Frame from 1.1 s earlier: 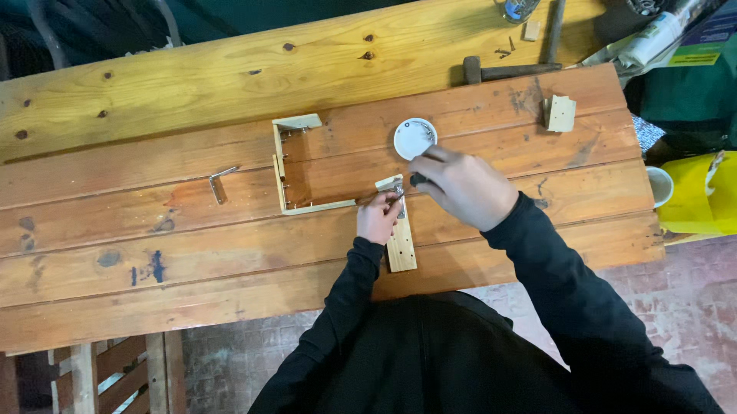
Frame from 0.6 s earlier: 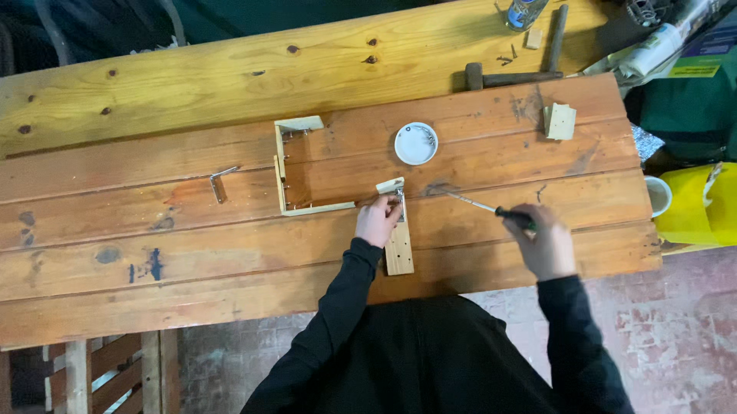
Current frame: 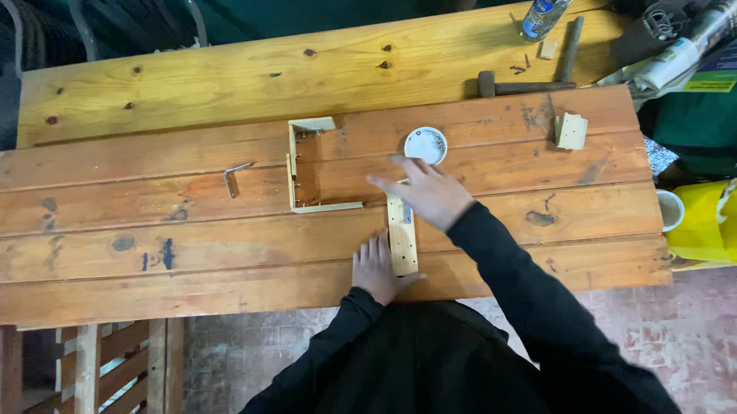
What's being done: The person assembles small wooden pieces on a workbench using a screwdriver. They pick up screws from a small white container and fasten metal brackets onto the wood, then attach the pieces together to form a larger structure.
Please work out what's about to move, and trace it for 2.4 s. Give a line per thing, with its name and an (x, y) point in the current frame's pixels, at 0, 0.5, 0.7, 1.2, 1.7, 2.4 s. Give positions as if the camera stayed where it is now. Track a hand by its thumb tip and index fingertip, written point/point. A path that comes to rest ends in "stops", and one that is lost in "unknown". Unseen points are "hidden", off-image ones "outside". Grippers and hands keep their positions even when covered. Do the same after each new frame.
L-shaped wooden assembly with bracket: (401, 228) (408, 214) (417, 225) (420, 224) (377, 103) (371, 113)
left hand: (422, 276)/(381, 235) (398, 265)/(385, 225) (386, 266)/(386, 235) (366, 262)/(371, 255) (316, 105)/(323, 102) (320, 113)/(325, 114)
right hand: (409, 198)/(386, 184) (443, 213)/(445, 204) (457, 238)/(463, 230) (448, 242)/(454, 238) (400, 140)/(409, 136) (392, 145)/(401, 141)

